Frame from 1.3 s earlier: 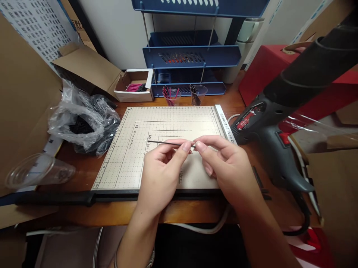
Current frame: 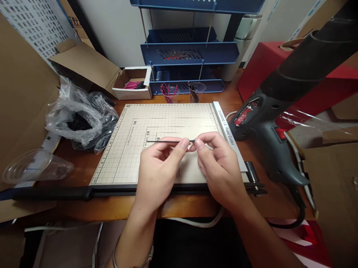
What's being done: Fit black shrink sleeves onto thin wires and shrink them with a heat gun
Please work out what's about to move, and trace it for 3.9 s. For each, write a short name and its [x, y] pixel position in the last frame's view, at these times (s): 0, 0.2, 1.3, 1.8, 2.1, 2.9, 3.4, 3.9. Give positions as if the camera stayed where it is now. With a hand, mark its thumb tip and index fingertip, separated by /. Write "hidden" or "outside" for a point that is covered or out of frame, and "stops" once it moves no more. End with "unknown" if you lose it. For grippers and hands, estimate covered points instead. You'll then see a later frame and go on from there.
thin black wire with shrink sleeve: [171, 141] [171, 141] [177, 143] [176, 143] [177, 141] [173, 147] [176, 142] [180, 150]
left hand: [191, 138]/[189, 145] [190, 138]/[187, 142] [183, 137]/[184, 147] [176, 132]/[179, 147] [171, 129]/[177, 142] [184, 137]/[184, 166] [164, 130]/[165, 129] [189, 167]/[188, 146]
right hand: [195, 139]/[192, 148] [194, 141]/[192, 147] [196, 142]/[198, 160] [197, 143]/[199, 160] [196, 142]/[199, 158] [195, 144]/[197, 163] [197, 143]/[197, 159] [201, 149]/[193, 147]

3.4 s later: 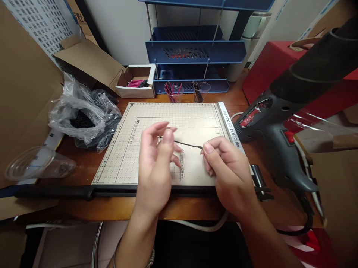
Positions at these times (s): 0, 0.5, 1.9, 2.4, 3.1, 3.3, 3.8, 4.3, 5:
thin black wire with shrink sleeve: [182, 143] [185, 151] [189, 151] [189, 151] [190, 151] [190, 151] [187, 151] [183, 151] [176, 152]
left hand: [171, 130]/[170, 128] [193, 169]/[193, 147] [204, 179]/[195, 149] [204, 179]/[196, 149] [205, 179]/[196, 149] [203, 178]/[196, 150] [203, 177]/[197, 151] [205, 178]/[197, 150] [178, 150]/[179, 145]
right hand: [203, 144]/[202, 161] [206, 150]/[198, 148] [203, 149]/[194, 129] [203, 148]/[195, 128] stops

